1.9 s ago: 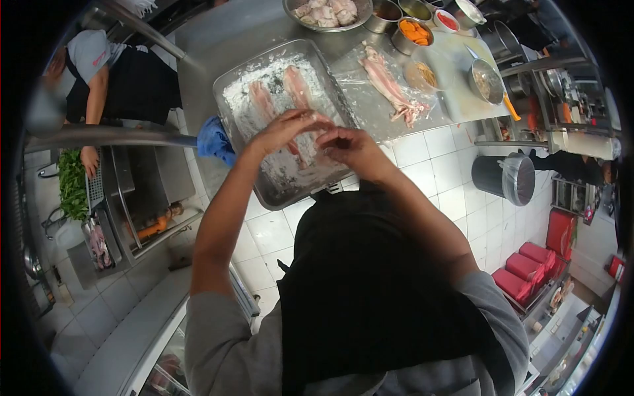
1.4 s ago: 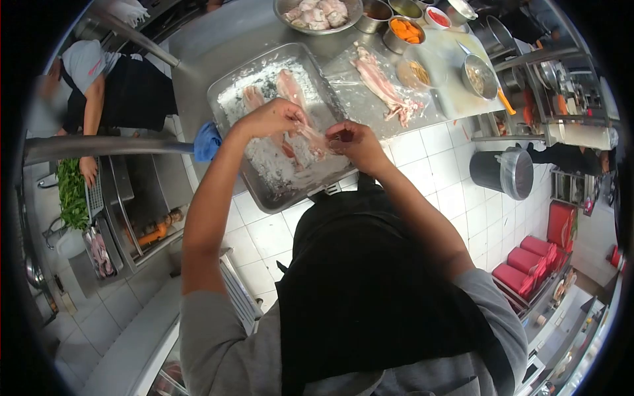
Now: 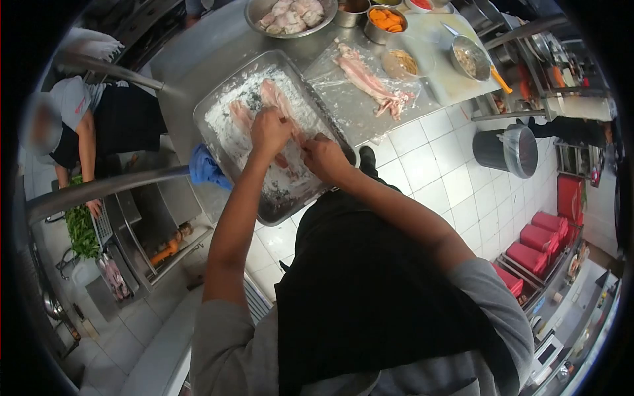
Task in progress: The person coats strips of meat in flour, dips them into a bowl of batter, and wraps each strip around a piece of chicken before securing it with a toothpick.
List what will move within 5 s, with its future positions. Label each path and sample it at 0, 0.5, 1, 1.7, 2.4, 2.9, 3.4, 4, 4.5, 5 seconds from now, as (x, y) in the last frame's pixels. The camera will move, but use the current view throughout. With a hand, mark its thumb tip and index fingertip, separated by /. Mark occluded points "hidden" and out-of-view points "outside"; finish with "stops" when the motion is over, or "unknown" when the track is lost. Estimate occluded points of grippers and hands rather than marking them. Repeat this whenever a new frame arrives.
battered chicken piece: hidden hidden hidden hidden hidden hidden hidden (461, 64) (468, 55) (307, 178)
left hand: (288, 119)/(281, 117) (282, 107)/(275, 109) (279, 96)/(277, 96) (271, 86)/(262, 82) (280, 111)/(282, 103) (294, 75)/(292, 59) (452, 85)/(453, 69) (460, 77)/(455, 72) (451, 93)/(447, 81) (286, 183)/(278, 175)
right hand: (306, 152)/(306, 147) (306, 154)/(306, 147) (307, 156)/(308, 149) (309, 155)/(308, 149) (311, 161)/(310, 152) (340, 140)/(334, 130) (474, 58)/(471, 52) (464, 70)/(464, 63) (471, 62)/(470, 49) (314, 173)/(308, 165)

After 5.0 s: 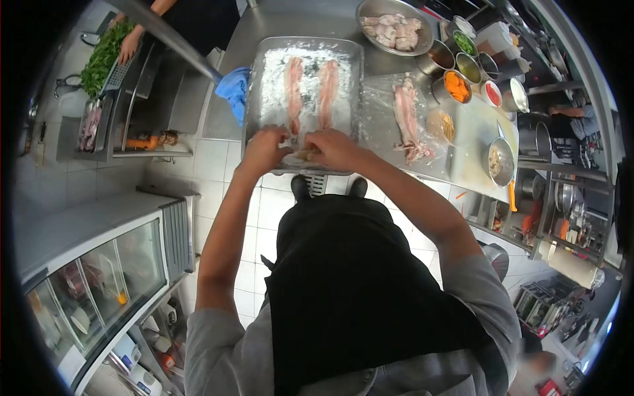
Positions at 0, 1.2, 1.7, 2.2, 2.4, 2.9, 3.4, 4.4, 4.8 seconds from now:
battered chicken piece: (306, 153) hidden (296, 127) (297, 120) (293, 121) (290, 120) (294, 115) (292, 112) (294, 107)
left hand: (287, 146)/(285, 134) (291, 142)/(288, 139) (291, 134)/(287, 132) (290, 123)/(291, 112) (288, 126)/(291, 116) (288, 122)/(289, 111) (286, 113)/(289, 111) (285, 113)/(289, 104) (285, 112)/(290, 101)
right hand: (315, 154)/(315, 144) (330, 153)/(326, 142) (300, 130)/(297, 120) (300, 120)/(300, 113) (299, 123)/(297, 113) (299, 123)/(298, 113) (299, 116)/(298, 110) (299, 116)/(298, 105) (299, 110)/(298, 102)

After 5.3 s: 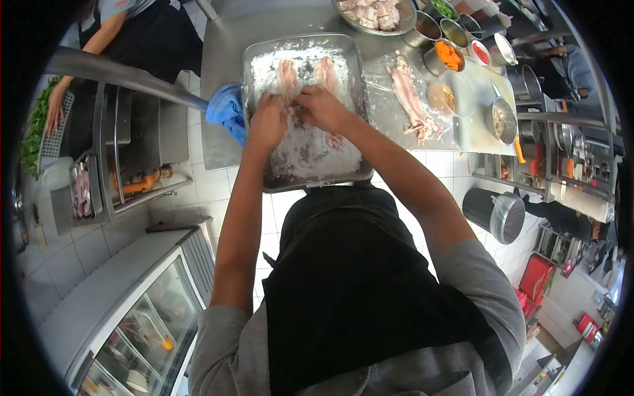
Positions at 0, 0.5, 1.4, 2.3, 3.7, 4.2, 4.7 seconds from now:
raw bacon strip: (289, 94) (290, 94) (289, 84) (285, 71) (351, 107) (370, 112) (359, 116)
left hand: (285, 110)/(284, 97) (286, 106)/(290, 97) (284, 93)/(285, 79) (280, 76)/(284, 62) (344, 103)/(344, 92) (370, 115)/(367, 100) (358, 117)/(354, 104)
right hand: (300, 110)/(296, 102) (299, 106)/(296, 95) (297, 91)/(293, 81) (295, 77)/(290, 63) (373, 93)/(351, 101) (432, 106)/(426, 103) (443, 93)/(445, 92)

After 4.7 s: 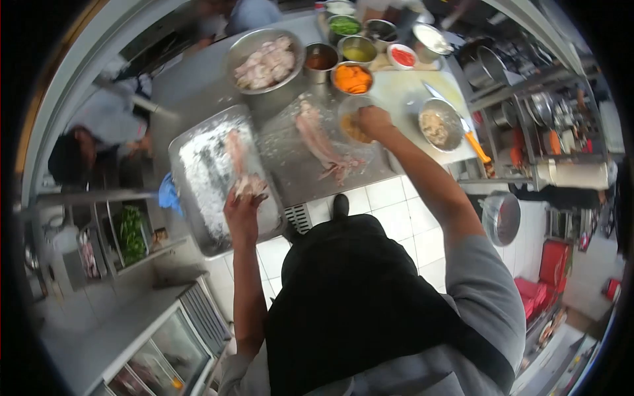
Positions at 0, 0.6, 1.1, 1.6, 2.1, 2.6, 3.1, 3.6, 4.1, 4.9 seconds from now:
raw bacon strip: (250, 186) (232, 189) (220, 196) (209, 204) (208, 201) (212, 204) (212, 201) (225, 198) (240, 65) hidden
wooden toothpick: hidden hidden (362, 115) (345, 123) (220, 211) (222, 211) (224, 207) (236, 200) hidden hidden
left hand: (247, 188)/(245, 175) (231, 193)/(232, 179) (218, 201)/(218, 188) (210, 208)/(207, 193) (211, 207)/(207, 192) (216, 211)/(211, 198) (216, 209)/(208, 194) (226, 207)/(220, 192) (243, 74)/(233, 56) (274, 160)/(273, 151)
right hand: (359, 121)/(363, 117) (348, 118)/(351, 115) (368, 109)/(371, 107) (345, 118)/(343, 117) (225, 217)/(228, 210) (225, 217)/(231, 209) (227, 212)/(232, 207) (234, 204)/(239, 201) (362, 176)/(360, 170) (352, 178)/(347, 171)

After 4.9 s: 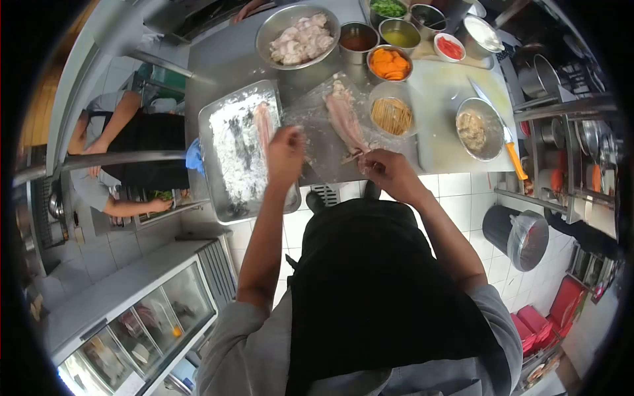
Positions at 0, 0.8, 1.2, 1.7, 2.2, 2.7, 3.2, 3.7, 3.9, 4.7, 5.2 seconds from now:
battered chicken piece: hidden hidden hidden hidden (462, 128) (486, 103) (224, 185) (226, 177) (229, 160) (262, 177) (271, 177)
left hand: (298, 136)/(297, 127) (461, 163)/(465, 145) (468, 152)/(465, 140) (467, 152)/(465, 139) (465, 152)/(463, 139) (439, 156)/(438, 145) (204, 186)/(198, 182) (205, 185)/(200, 180) (205, 184)/(199, 179) (261, 190)/(255, 179) (272, 187)/(270, 183)
right hand: (371, 166)/(368, 158) (479, 131)/(478, 122) (467, 130)/(468, 116) (467, 134)/(467, 122) (461, 133)/(463, 121) (486, 109)/(486, 103) (235, 179)/(231, 172) (229, 174)/(227, 169) (229, 162)/(228, 156) (266, 178)/(262, 168) (274, 172)/(272, 167)

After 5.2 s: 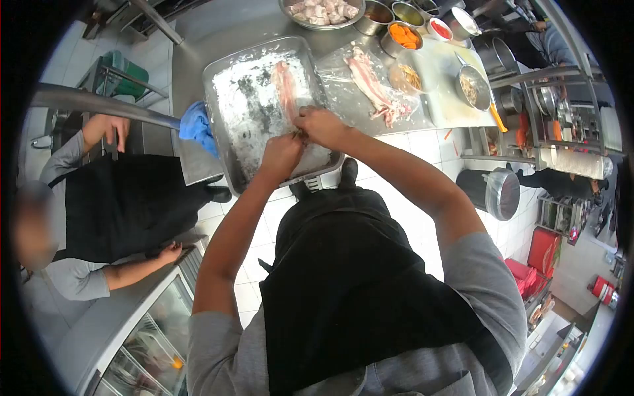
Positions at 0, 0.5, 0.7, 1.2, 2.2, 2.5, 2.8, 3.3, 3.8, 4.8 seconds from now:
raw bacon strip: (288, 102) (288, 99) (288, 98) (289, 93) (291, 95) (291, 93) (293, 91) (292, 90) (290, 86) (285, 81)
left hand: (303, 144)/(299, 140) (304, 141)/(300, 138) (299, 135)/(293, 134) (294, 122)/(290, 111) (298, 122)/(297, 106) (293, 115)/(295, 103) (294, 110)/(297, 100) (291, 103)/(295, 94) (294, 103)/(293, 88) (282, 91)/(285, 80)
right hand: (305, 127)/(301, 122) (306, 124)/(302, 119) (307, 125)/(302, 120) (304, 118)/(304, 114) (310, 111)/(302, 105) (308, 110)/(304, 103) (311, 110)/(304, 100) (308, 99)/(304, 94) (303, 94)/(296, 86) (300, 84)/(291, 72)

